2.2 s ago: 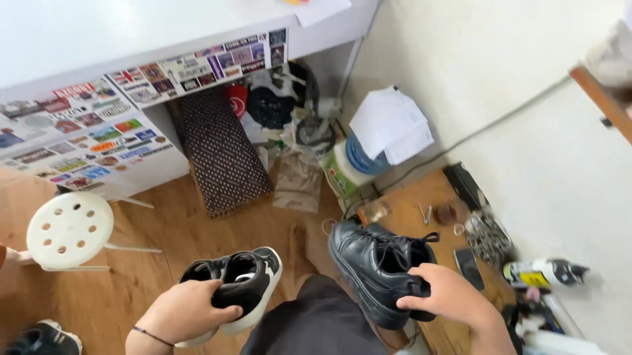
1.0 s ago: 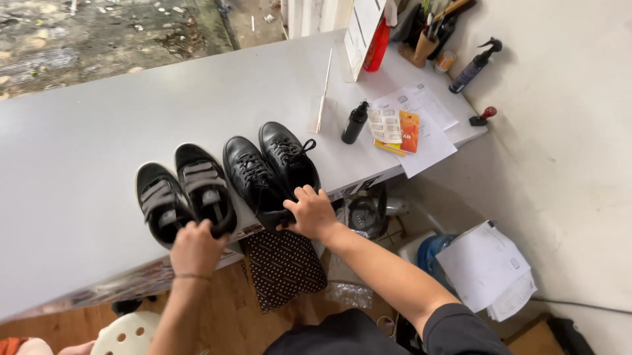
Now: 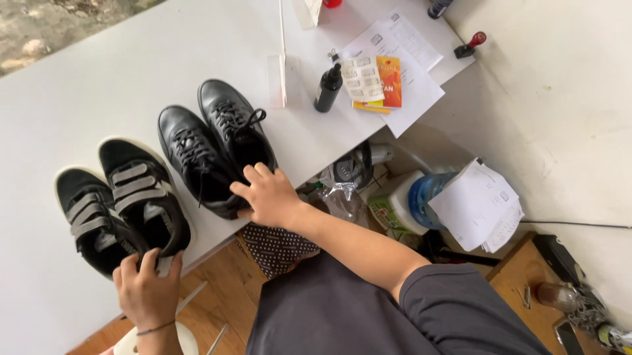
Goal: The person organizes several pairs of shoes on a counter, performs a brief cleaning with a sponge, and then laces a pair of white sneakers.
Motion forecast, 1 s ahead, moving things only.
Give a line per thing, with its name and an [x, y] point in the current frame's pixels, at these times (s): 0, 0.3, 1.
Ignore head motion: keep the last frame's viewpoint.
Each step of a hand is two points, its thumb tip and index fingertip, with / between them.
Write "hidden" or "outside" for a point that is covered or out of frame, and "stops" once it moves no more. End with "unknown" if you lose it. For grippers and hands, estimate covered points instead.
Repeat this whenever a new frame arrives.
pair of black velcro sneakers: [122, 207] [120, 208] [126, 221]
acrylic QR code stand: [281, 59] [281, 59] [264, 28]
left hand: [176, 252]/[157, 250] [181, 256]/[156, 251] [186, 262]/[166, 259]
right hand: [241, 213]/[236, 186] [257, 163]/[248, 150] outside/[279, 9]

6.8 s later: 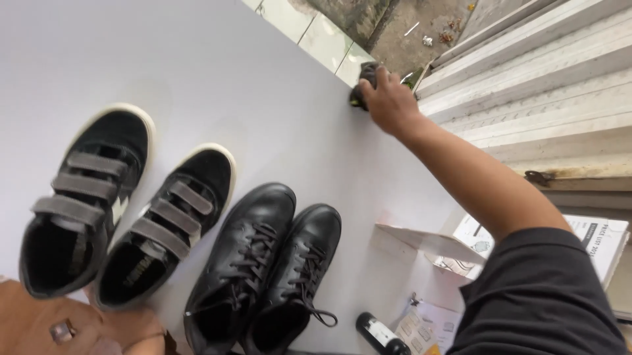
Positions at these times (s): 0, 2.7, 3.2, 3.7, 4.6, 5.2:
dark gray and green cleaning sponge: [364, 85] [587, 248] [483, 258] [483, 258] hidden hidden
right hand: [366, 98]/[363, 83] outside outside outside outside outside

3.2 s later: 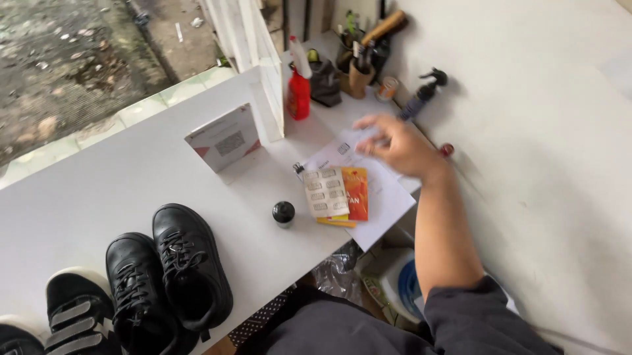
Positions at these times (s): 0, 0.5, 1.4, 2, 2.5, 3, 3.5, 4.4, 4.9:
right hand: [362, 150]/[357, 129] outside/[314, 349] outside outside outside outside outside outside outside

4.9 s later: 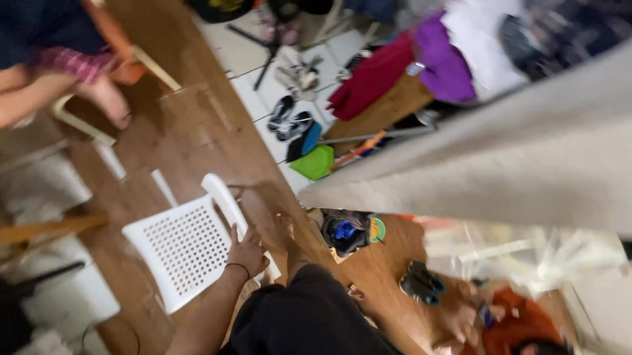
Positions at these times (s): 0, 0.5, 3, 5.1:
white plastic chair: [193, 245] [148, 279] [169, 302] [166, 301]
left hand: [268, 258]/[264, 251] [194, 331]/[199, 306] [166, 309]/[182, 293] outside
right hand: [344, 293]/[347, 296] [334, 229]/[341, 233] outside outside

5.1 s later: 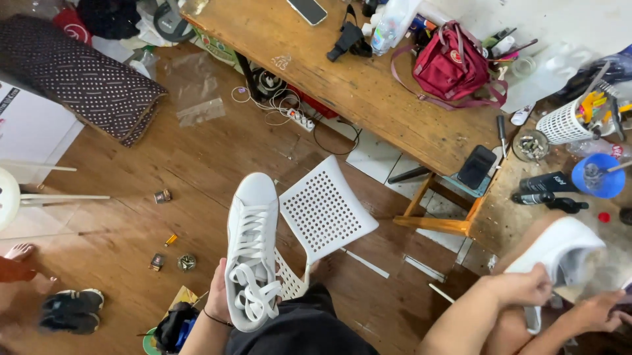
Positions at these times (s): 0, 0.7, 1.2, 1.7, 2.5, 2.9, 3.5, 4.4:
white laced sneaker: [253, 251] [82, 203] outside outside outside outside outside outside
white unlaced sneaker: [553, 256] [197, 164] [85, 50] outside outside outside outside outside
loose white shoelace: [257, 294] [72, 241] outside outside outside outside outside outside
left hand: [222, 257]/[272, 259] [47, 206]/[101, 210] outside outside outside outside outside outside
right hand: [540, 266]/[540, 270] [211, 180]/[209, 188] [101, 67]/[105, 72] outside outside outside outside outside

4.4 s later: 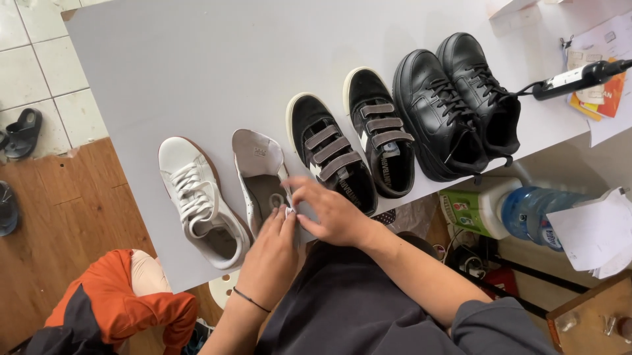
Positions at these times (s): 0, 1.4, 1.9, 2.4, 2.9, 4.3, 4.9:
white laced sneaker: [201, 202] [217, 201] [228, 211] [227, 213] [236, 209] [236, 197] [234, 208]
white unlaced sneaker: [264, 182] [285, 176] stops
left hand: [288, 240]/[291, 211] [229, 246]/[209, 221] [231, 231]/[222, 224] [228, 223]/[222, 227] [230, 213]/[226, 217] [229, 203]/[230, 198] [223, 207]/[227, 201]
right hand: [297, 216]/[295, 207] [223, 218]/[212, 198] [248, 218]/[251, 213] [239, 205]/[245, 206] [244, 206]/[249, 207] [239, 214]/[269, 196] [241, 226]/[261, 206]

